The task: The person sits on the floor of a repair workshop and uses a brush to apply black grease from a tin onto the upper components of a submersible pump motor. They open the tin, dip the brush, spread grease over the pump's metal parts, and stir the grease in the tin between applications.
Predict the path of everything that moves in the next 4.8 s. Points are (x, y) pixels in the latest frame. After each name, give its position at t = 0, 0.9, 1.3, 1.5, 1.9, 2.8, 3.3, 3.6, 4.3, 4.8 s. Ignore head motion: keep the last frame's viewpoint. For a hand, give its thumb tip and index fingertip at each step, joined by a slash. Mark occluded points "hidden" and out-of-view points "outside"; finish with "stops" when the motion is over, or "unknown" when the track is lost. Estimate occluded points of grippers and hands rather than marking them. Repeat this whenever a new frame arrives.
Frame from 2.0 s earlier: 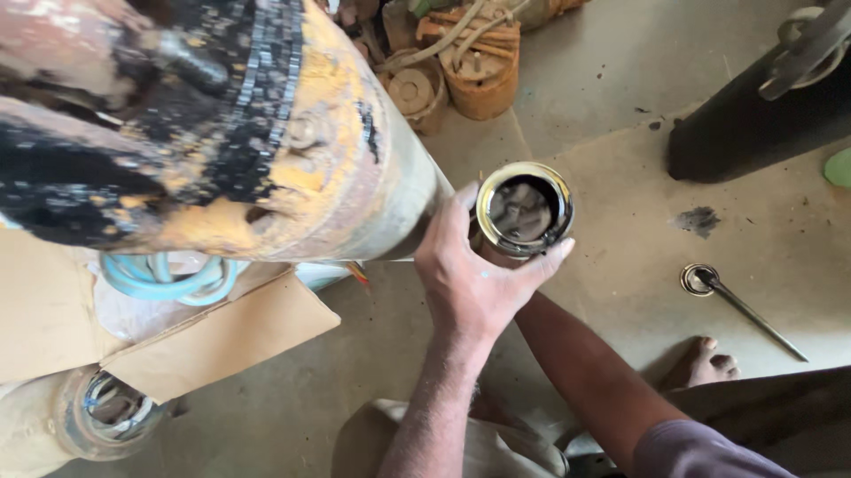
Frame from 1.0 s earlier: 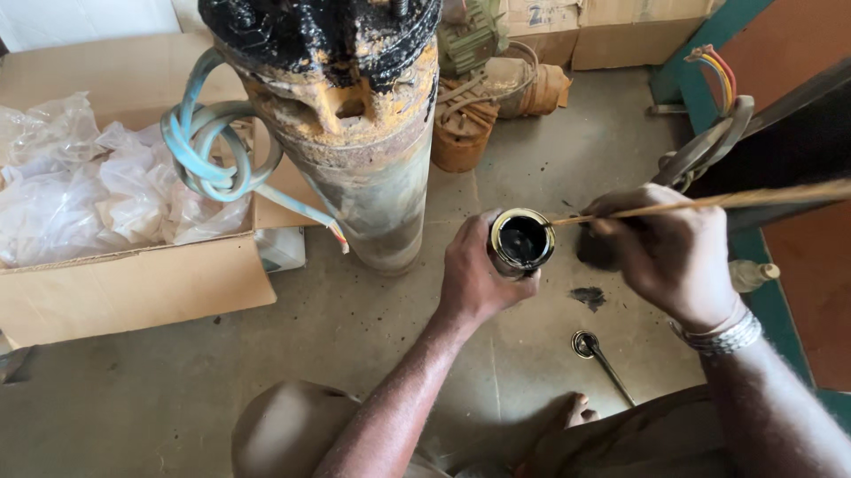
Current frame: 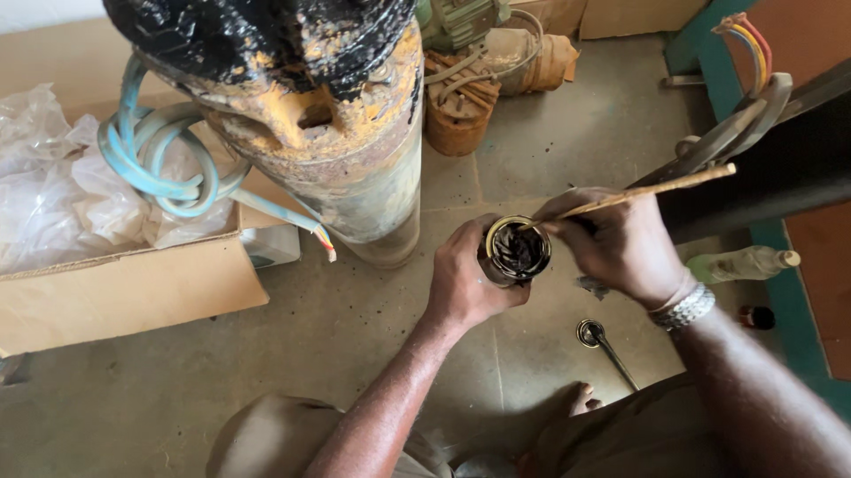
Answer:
long flat wooden stirring stick: (625, 197) (613, 202) (622, 203) (629, 185) (645, 179) (636, 177) (616, 182) (634, 173) (660, 179) (674, 170)
right hand: (547, 225)/(542, 215) (541, 252)/(535, 243) (544, 241)/(542, 233) (564, 240)/(563, 230) (556, 221)/(559, 214) (564, 230)/(570, 221) (553, 245)/(552, 239) (563, 228)/(566, 222) (567, 219)/(572, 212) (579, 220)/(583, 214)

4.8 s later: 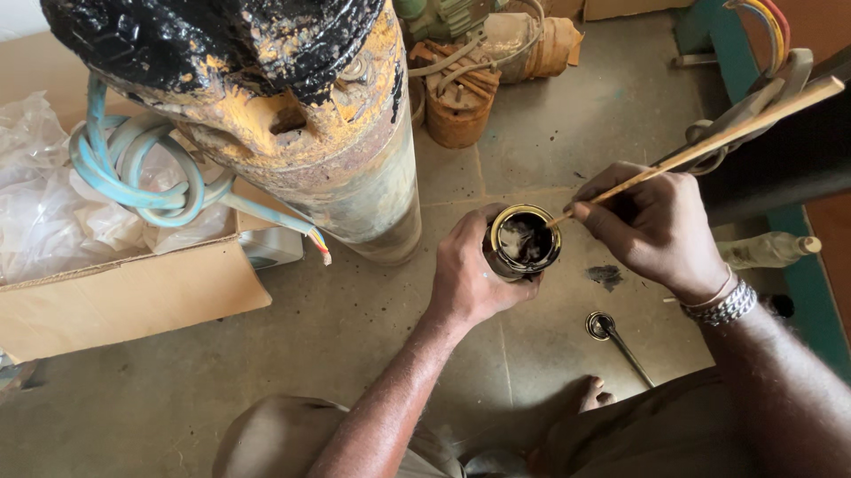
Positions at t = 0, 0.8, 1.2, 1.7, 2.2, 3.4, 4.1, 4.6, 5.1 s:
long flat wooden stirring stick: (685, 155) (681, 150) (673, 178) (679, 189) (675, 172) (688, 202) (697, 191) (699, 189) (692, 177)
right hand: (585, 212)/(589, 206) (635, 176)/(635, 175) (630, 204)/(631, 202) (660, 210)/(659, 211) (627, 203)/(628, 198) (653, 225)/(651, 215) (665, 211)/(664, 204) (666, 207)/(664, 203) (660, 188)/(663, 187)

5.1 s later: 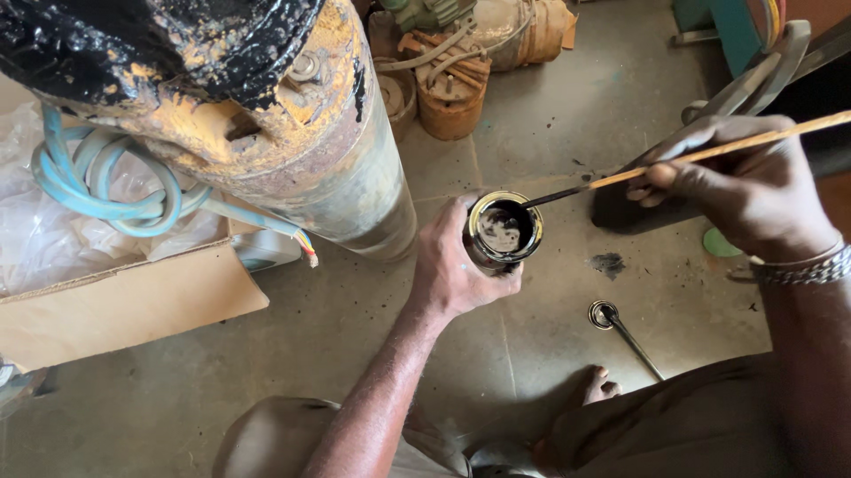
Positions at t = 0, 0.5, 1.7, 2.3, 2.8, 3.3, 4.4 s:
small open tin of black grease: (503, 231) (523, 251) (516, 245) (515, 245) (466, 236) (488, 232) (499, 237)
long flat wooden stirring stick: (685, 159) (653, 205) (671, 172) (665, 156) (526, 168) (573, 170) (613, 174)
left hand: (517, 258)/(489, 197) (527, 287)/(512, 222) (529, 272)/(506, 213) (530, 271)/(502, 212) (502, 205)/(485, 180) (511, 261)/(488, 203) (513, 265)/(491, 208)
right hand: (653, 173)/(655, 172) (567, 242)/(574, 228) (563, 218)/(573, 208) (555, 206)/(562, 197) (502, 225)/(502, 196) (519, 225)/(522, 209) (521, 206)/(527, 197)

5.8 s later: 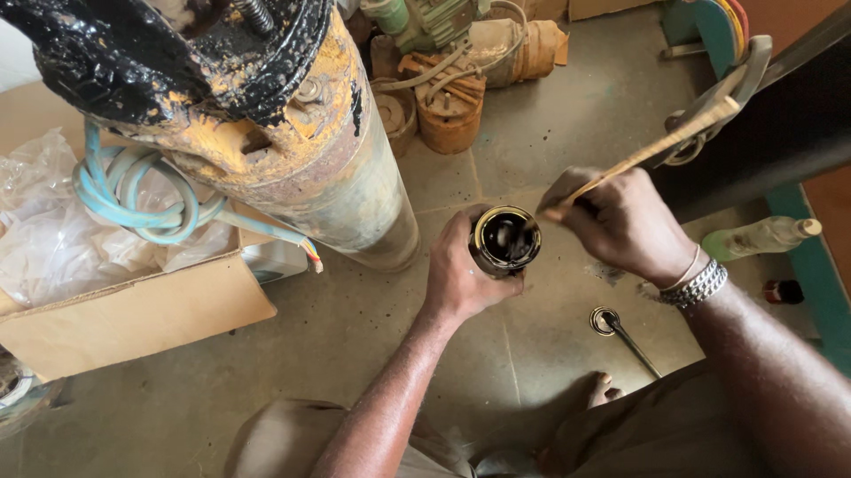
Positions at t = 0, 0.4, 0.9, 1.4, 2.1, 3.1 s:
long flat wooden stirring stick: (632, 162) (629, 169) (648, 148) (612, 155) (631, 154) (621, 162)
right hand: (553, 220)/(553, 212) (540, 207)/(544, 202) (550, 204)/(556, 196) (546, 220)/(549, 212) (545, 209)/(553, 202) (554, 230)/(559, 223)

